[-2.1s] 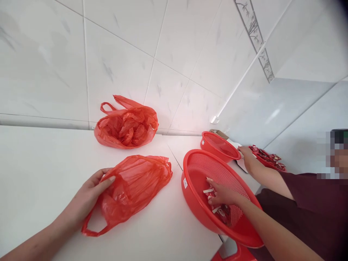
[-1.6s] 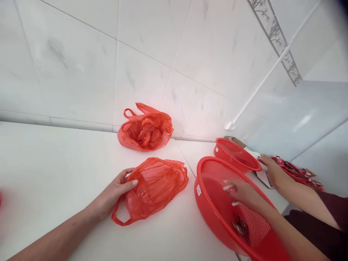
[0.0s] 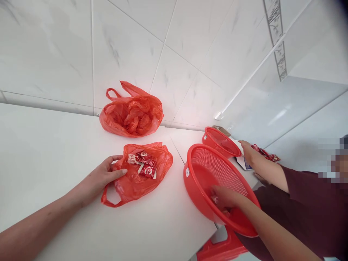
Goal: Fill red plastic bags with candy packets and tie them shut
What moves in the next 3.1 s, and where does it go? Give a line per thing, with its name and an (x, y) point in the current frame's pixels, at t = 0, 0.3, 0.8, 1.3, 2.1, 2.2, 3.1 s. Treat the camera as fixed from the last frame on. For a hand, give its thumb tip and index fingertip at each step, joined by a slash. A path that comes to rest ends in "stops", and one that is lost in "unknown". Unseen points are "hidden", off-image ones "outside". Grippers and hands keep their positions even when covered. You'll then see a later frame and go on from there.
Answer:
red plastic bag: (141, 174) (140, 174) (136, 177) (141, 176) (141, 159) (147, 163) (160, 176)
handful of red and white candy packets: (218, 202) (214, 165) (145, 171) (148, 175) hidden hidden hidden
left hand: (129, 167)/(128, 158) (129, 167)/(128, 158) (126, 169)/(127, 158) (115, 184)/(117, 158) (110, 109)/(117, 94) (109, 110)/(119, 98) (160, 161)/(163, 160)
right hand: (220, 206)/(215, 199) (209, 172)/(211, 169) (145, 159)/(148, 143) (162, 153)/(163, 157) (205, 123)/(201, 133) (207, 123)/(198, 135) (163, 134)/(154, 151)

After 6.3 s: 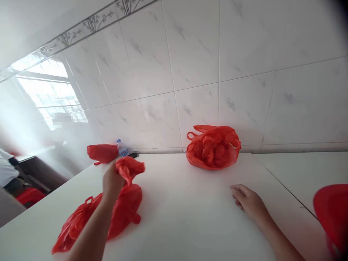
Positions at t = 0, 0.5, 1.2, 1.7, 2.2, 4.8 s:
red plastic bag: (129, 170) (131, 184) stops
red plastic bag: hidden hidden (212, 139) (237, 149) (261, 187) (229, 209)
left hand: (126, 170)/(123, 166) (149, 171)/(146, 162) (205, 134)/(206, 132) (226, 171)/(234, 167) (214, 214)/(230, 201) (206, 186)/(208, 195)

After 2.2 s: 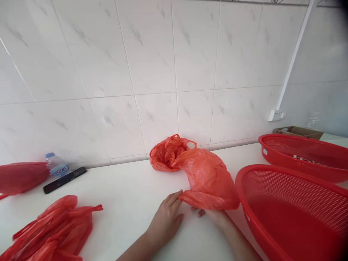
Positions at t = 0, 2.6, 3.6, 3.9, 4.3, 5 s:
red plastic bag: (208, 180) (186, 207) (189, 202) (188, 212) stops
left hand: (175, 216)/(188, 199) (166, 191)/(168, 199) (189, 224)/(199, 216) (182, 235)/(189, 226) (176, 236)/(187, 232) (164, 217)/(179, 225)

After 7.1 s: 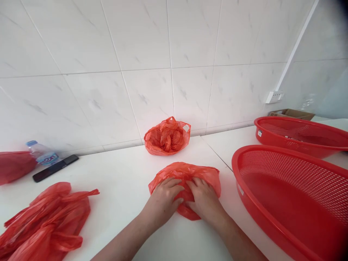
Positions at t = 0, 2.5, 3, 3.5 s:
red plastic bag: (186, 186) (181, 192) stops
right hand: (186, 195)/(186, 185) outside unknown

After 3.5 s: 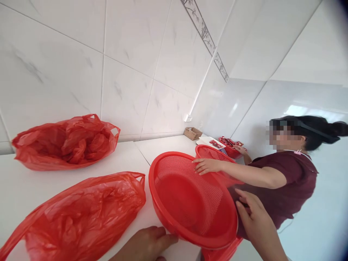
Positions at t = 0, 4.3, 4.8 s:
red plastic bag: (82, 217) (95, 217) (89, 220)
left hand: outside/(180, 239) (57, 220)/(58, 210) (52, 234)/(45, 207)

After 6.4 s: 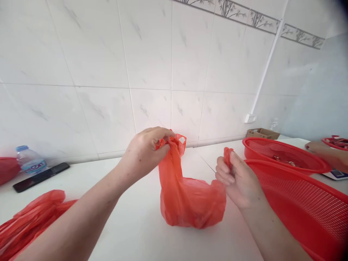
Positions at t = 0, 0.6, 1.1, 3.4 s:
red plastic bag: (190, 199) (191, 213) (193, 212) outside
left hand: (165, 146)/(176, 141) (187, 179)/(192, 177) (188, 177)/(183, 181) (7, 258)/outside
right hand: (228, 151)/(229, 164) (191, 171)/(190, 179) (196, 189)/(186, 178) unknown

